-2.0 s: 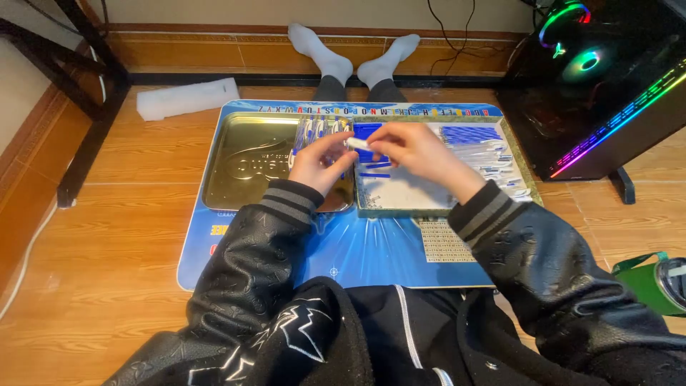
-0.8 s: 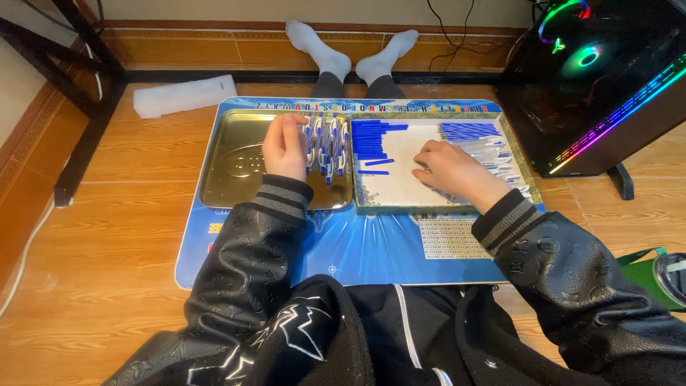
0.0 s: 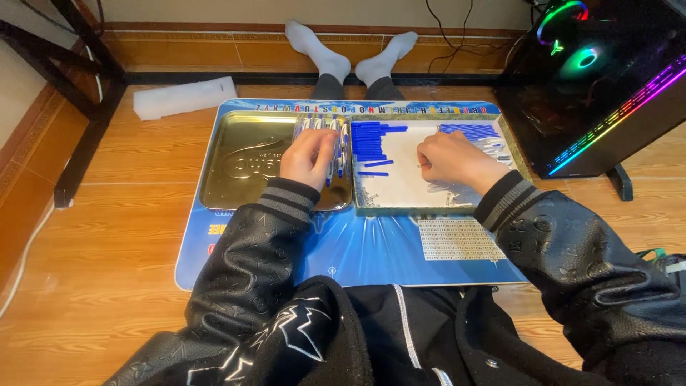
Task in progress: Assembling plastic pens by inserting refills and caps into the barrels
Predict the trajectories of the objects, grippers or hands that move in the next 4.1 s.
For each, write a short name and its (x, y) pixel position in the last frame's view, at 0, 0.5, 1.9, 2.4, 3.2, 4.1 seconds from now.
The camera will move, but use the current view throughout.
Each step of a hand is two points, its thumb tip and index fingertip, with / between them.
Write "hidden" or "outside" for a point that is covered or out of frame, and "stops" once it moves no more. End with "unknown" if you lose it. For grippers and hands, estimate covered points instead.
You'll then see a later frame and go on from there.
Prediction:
clear pen barrel with white clip: (318, 137) (334, 155) (329, 154) (330, 156) (331, 157) (336, 160)
thin blue ink refill: hidden hidden hidden (459, 131) (451, 123) (362, 156)
left hand: (332, 137)/(338, 134) (348, 152)/(353, 148) (345, 147)/(351, 144) (346, 148)/(352, 147) (346, 151)/(351, 146) (353, 158)/(354, 154)
right hand: (429, 168)/(429, 170) (382, 152)/(379, 143) (421, 125)/(421, 120) (454, 135)/(454, 130) (445, 123)/(447, 122) (377, 159)/(374, 156)

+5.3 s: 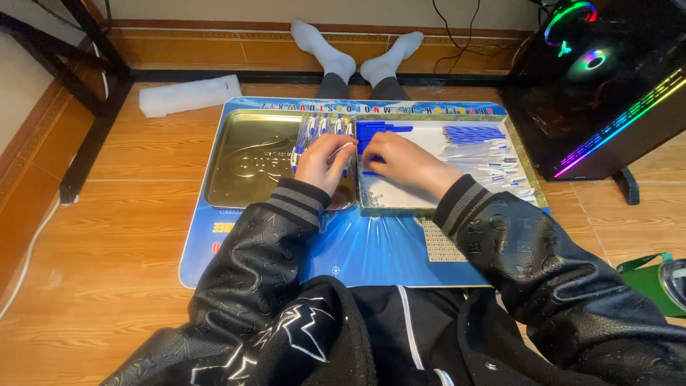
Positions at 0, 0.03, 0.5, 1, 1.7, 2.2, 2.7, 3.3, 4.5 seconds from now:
clear pen barrel with white clip: (338, 151) (337, 151) (337, 152) (337, 152) (338, 156) (336, 152) (338, 157) (344, 163) (340, 149)
blue plastic pen cap: hidden hidden (371, 161) (374, 162) (362, 147) (355, 141) (360, 148) (365, 157) hidden
left hand: (353, 147)/(356, 143) (353, 147)/(356, 143) (352, 148)/(355, 143) (352, 149)/(355, 143) (354, 153)/(354, 146) (350, 145)/(351, 140) (354, 151)/(354, 144) (362, 164)/(362, 158) (348, 151)/(356, 142)
right hand: (372, 168)/(368, 163) (372, 168)/(369, 165) (378, 165)/(380, 163) (386, 166)/(380, 160) (370, 149)/(362, 145) (371, 135)/(368, 129) (379, 138)/(378, 130) (373, 164)/(370, 156) (386, 155)/(376, 155)

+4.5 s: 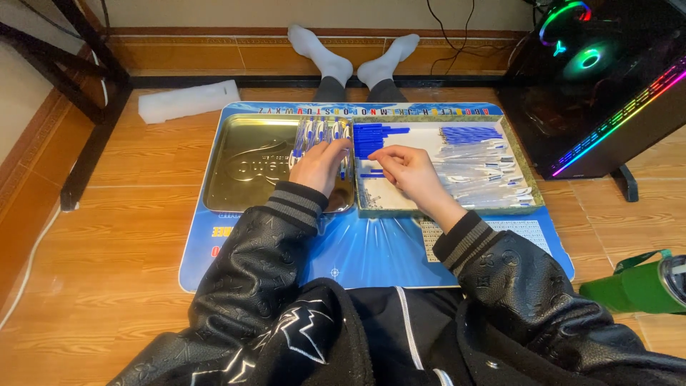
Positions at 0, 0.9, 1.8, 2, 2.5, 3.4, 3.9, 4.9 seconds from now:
clear pen barrel with white clip: (334, 150) (299, 128) (290, 133) (294, 131) (291, 136) stops
clear pen barrel with white clip: hidden hidden hidden hidden hidden (455, 169) (459, 166) (373, 135)
left hand: (343, 152)/(351, 143) (295, 147)/(294, 125) (294, 144)/(293, 146) (302, 139)/(296, 143) (303, 137)/(295, 146) (307, 137)/(294, 141) (305, 131)/(292, 125) (356, 153)/(356, 145)
right hand: (380, 156)/(371, 156) (379, 153)/(370, 157) (379, 155)/(371, 157) (380, 155)/(371, 156) (436, 166)/(435, 159) (454, 174)/(458, 168) (466, 168)/(462, 165) (421, 190)/(424, 182)

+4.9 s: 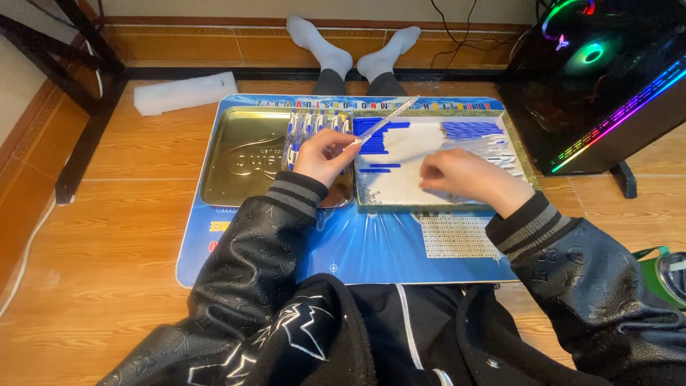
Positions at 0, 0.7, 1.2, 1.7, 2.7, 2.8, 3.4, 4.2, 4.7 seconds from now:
clear pen barrel with white clip: (375, 129) (376, 128) (376, 129) (375, 129) (376, 130) (376, 130) (375, 128) (312, 117) (354, 156)
left hand: (357, 147)/(358, 139) (355, 148)/(355, 140) (354, 147)/(354, 141) (355, 148)/(355, 140) (354, 147)/(356, 140) (354, 147)/(356, 140) (355, 146)/(355, 139) (321, 116)/(316, 100) (373, 156)/(377, 145)
right hand: (424, 185)/(426, 177) (424, 195)/(429, 193) (431, 207)/(431, 204) (446, 199)/(445, 195) (450, 200)/(452, 196) (448, 200)/(451, 196) (448, 199)/(447, 197) (409, 151)/(408, 141) (392, 151)/(388, 143)

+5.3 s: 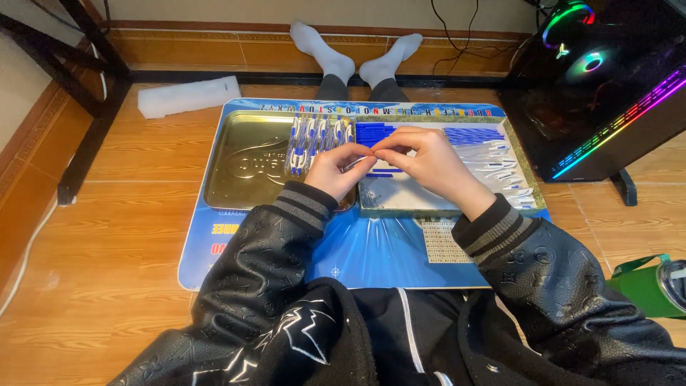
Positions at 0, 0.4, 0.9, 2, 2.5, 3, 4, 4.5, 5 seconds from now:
thin blue ink refill: hidden hidden hidden (472, 130) (396, 143) (385, 147) hidden hidden hidden
blue plastic pen cap: hidden hidden hidden hidden hidden hidden hidden (373, 160) (375, 143)
left hand: (372, 161)/(375, 154) (371, 157)/(374, 148) (367, 155)/(369, 148) (368, 154)/(369, 145) (363, 151)/(366, 145) (365, 154)/(366, 148) (359, 149)/(361, 144) (360, 150)/(361, 146) (362, 154)/(364, 145)
right hand: (382, 154)/(375, 152) (379, 150)/(367, 138) (440, 126)/(440, 122) (472, 134)/(475, 134) (410, 144)/(404, 136) (405, 138)/(399, 136) (379, 166)/(377, 156) (382, 165)/(382, 162) (375, 159)/(375, 137)

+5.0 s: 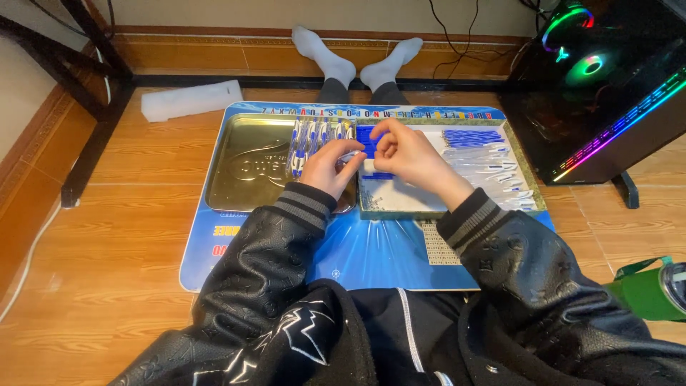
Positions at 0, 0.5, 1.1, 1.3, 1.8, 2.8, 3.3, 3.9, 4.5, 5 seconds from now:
clear pen barrel with white clip: (346, 158) (343, 156) (349, 162) (345, 158) (347, 159) (352, 164) (355, 161) (357, 167) (365, 161) (347, 143)
blue plastic pen cap: (374, 147) (367, 145) (371, 153) (370, 147) (375, 148) (375, 157) (375, 160) (375, 168) (386, 160) hidden
left hand: (361, 157)/(363, 148) (359, 151)/(362, 145) (368, 156)/(368, 150) (364, 152)/(365, 147) (368, 154)/(370, 147) (369, 161)/(371, 156) (362, 163)/(362, 151) (368, 172)/(357, 168) (377, 168)/(369, 163) (359, 148)/(353, 148)
right hand: (374, 163)/(374, 141) (374, 150)/(369, 142) (373, 154)/(376, 139) (388, 141)/(384, 136) (385, 149)/(386, 146) (381, 158)/(380, 153) (380, 162)/(374, 160) (378, 167)/(373, 164) (391, 148)/(375, 161) (400, 139)/(382, 149)

